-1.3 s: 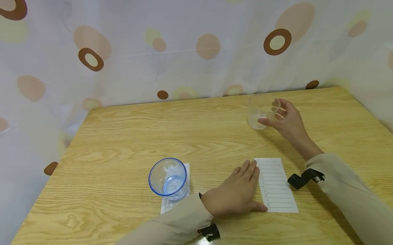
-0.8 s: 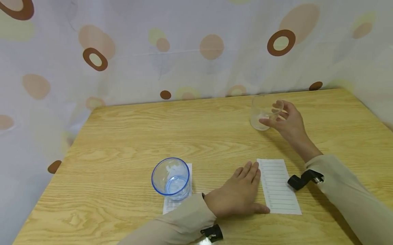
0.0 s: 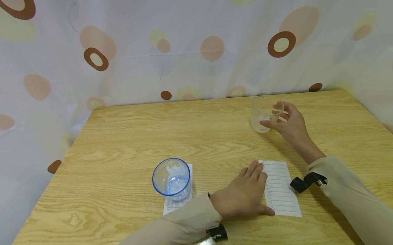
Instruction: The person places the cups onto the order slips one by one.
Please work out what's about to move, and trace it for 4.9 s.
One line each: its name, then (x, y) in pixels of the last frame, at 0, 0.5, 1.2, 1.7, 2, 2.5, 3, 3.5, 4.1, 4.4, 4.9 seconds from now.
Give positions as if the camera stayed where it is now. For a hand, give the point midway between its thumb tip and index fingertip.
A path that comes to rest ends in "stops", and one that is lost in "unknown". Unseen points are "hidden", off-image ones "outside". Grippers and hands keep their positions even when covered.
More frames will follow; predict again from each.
clear colorless cup: (266, 114) (266, 115) (267, 116) (269, 116) (272, 119) (276, 123) (283, 134) (288, 143) (289, 160) (286, 172) (288, 176)
right hand: (270, 112) (270, 112) (271, 114) (272, 114) (276, 116) (280, 122) (287, 133) (292, 145) (293, 162) (291, 173) (294, 177)

